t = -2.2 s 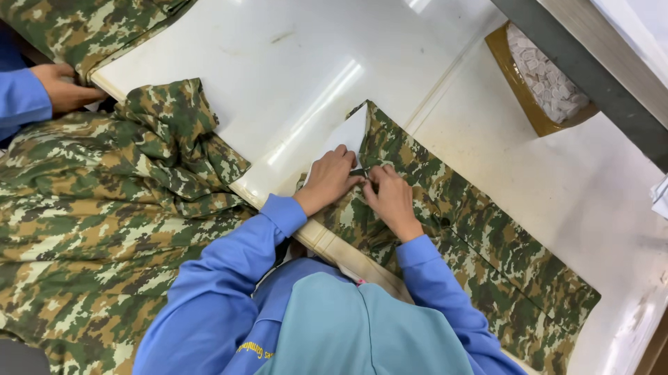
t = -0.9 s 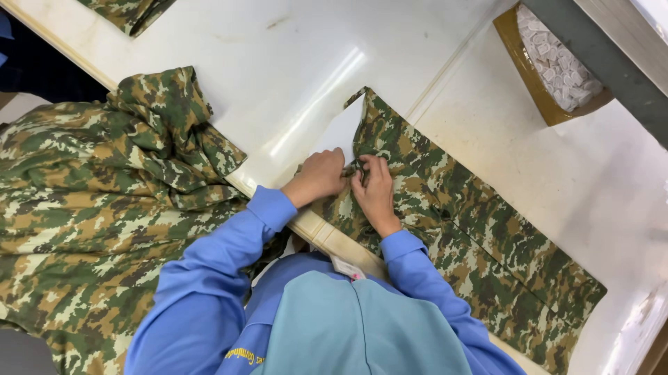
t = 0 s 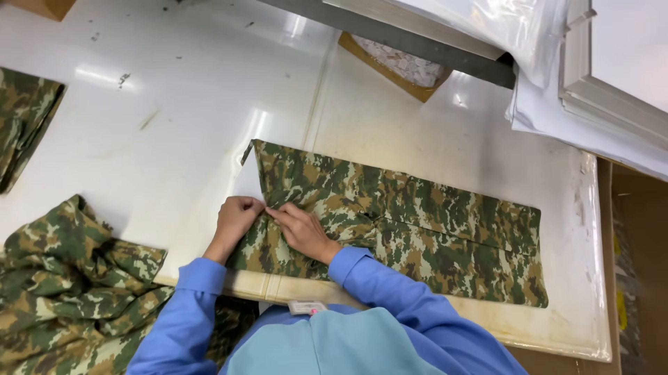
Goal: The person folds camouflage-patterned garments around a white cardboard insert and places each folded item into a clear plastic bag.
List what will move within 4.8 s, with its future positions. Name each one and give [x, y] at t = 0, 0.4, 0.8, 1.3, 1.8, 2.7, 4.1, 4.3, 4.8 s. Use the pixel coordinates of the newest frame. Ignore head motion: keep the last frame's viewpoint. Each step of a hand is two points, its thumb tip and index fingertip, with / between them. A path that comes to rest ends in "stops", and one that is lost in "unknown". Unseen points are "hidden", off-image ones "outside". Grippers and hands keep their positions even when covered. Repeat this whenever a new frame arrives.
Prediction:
camouflage T-shirt: [391, 227] [395, 224] [400, 225] [391, 221] [372, 210] [387, 233] [375, 237] [377, 241] [399, 230]
small clear plastic clip: hidden hidden hidden hidden hidden [275, 189] [260, 209] stops
left hand: [261, 204]/[264, 209] [263, 201]/[266, 207] [270, 201]/[268, 207] [268, 203]/[267, 207] [267, 197]/[266, 206] [269, 206]/[266, 204] [265, 217]/[265, 213] stops
right hand: [278, 218]/[266, 209] [283, 215]/[273, 203] [289, 227]/[276, 209] [398, 94]/[385, 85] [403, 64]/[404, 67] [276, 189]/[266, 182] [265, 200]/[255, 213] [264, 201]/[255, 216] [266, 207]/[259, 214]

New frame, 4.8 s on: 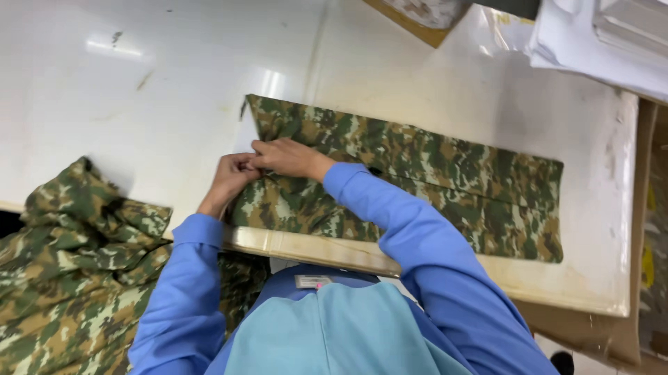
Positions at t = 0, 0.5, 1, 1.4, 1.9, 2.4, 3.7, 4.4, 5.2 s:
camouflage T-shirt: [402, 182] [406, 186] [396, 194] [402, 192] [403, 189] [428, 193] [263, 197] [375, 204] [400, 194]
white cardboard insert: [245, 135] [245, 135] [245, 135] [245, 135] [245, 135] [245, 135] [186, 169] [388, 120] [415, 120]
left hand: [260, 173]/[263, 158] [379, 186]/[385, 160] [559, 209]/[549, 196] [550, 172]/[520, 163] [538, 160]/[534, 154] [568, 160]/[578, 152] [199, 232]/[187, 225] [339, 134]/[339, 123] [358, 135]/[363, 133]
right hand: [263, 159]/[256, 166] [519, 198]/[515, 183] [543, 205]/[559, 211] [547, 248]/[557, 226] [534, 260]/[527, 256] [569, 261]/[563, 246] [216, 128]/[232, 122] [438, 143]/[439, 149] [459, 161]/[460, 151]

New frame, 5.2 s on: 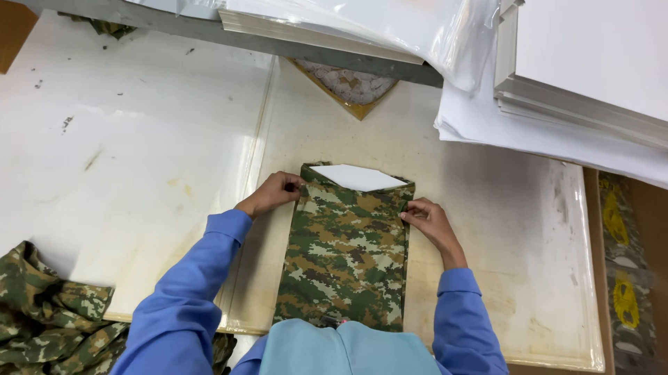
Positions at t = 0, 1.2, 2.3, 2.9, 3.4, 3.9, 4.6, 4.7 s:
camouflage T-shirt: [347, 253] [347, 251] [351, 190] [335, 225] stops
white cardboard insert: [359, 177] [355, 175] [354, 231] [341, 317] [342, 318] hidden hidden hidden
left hand: [301, 197]/[305, 195] [308, 182]/[309, 178] [209, 222]/[196, 224] [315, 324]/[325, 306] [331, 319]/[335, 302] [334, 312]/[333, 306] [330, 310]/[332, 308] [329, 309]/[332, 307]
right hand: [401, 216]/[404, 205] [404, 192]/[403, 194] [480, 225]/[497, 227] [408, 272]/[390, 266] [343, 159]/[344, 153] [344, 152]/[344, 154] [354, 155]/[354, 157] [356, 153]/[356, 158]

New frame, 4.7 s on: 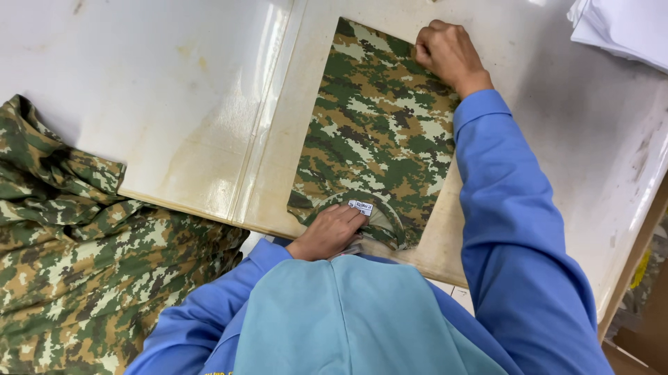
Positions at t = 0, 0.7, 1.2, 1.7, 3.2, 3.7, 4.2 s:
camouflage T-shirt: [378, 133] [369, 132] [367, 131] [373, 135] [379, 152] stops
left hand: [357, 225]/[361, 224] [359, 228]/[359, 225] [358, 225]/[357, 225] [357, 233]/[376, 230] [249, 118]/[229, 86] [250, 120]/[229, 87] [326, 159]/[271, 76]
right hand: [427, 45]/[423, 52] [387, 34]/[388, 38] [398, 20]/[397, 19] [427, 88]/[442, 56] outside outside outside

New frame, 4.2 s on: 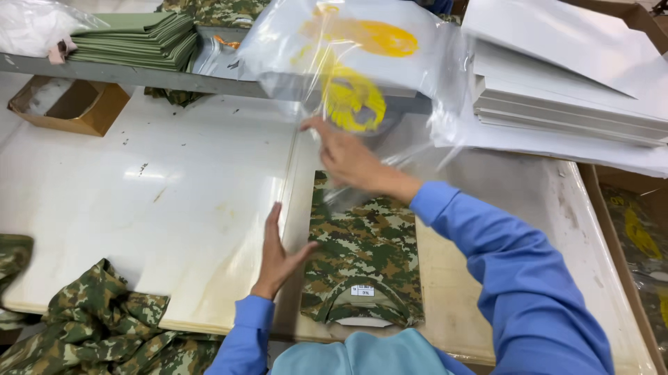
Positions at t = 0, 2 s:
clear plastic bag with yellow logo: [360, 104] [396, 135]
right hand: [324, 145]/[307, 129] [514, 144]/[491, 138]

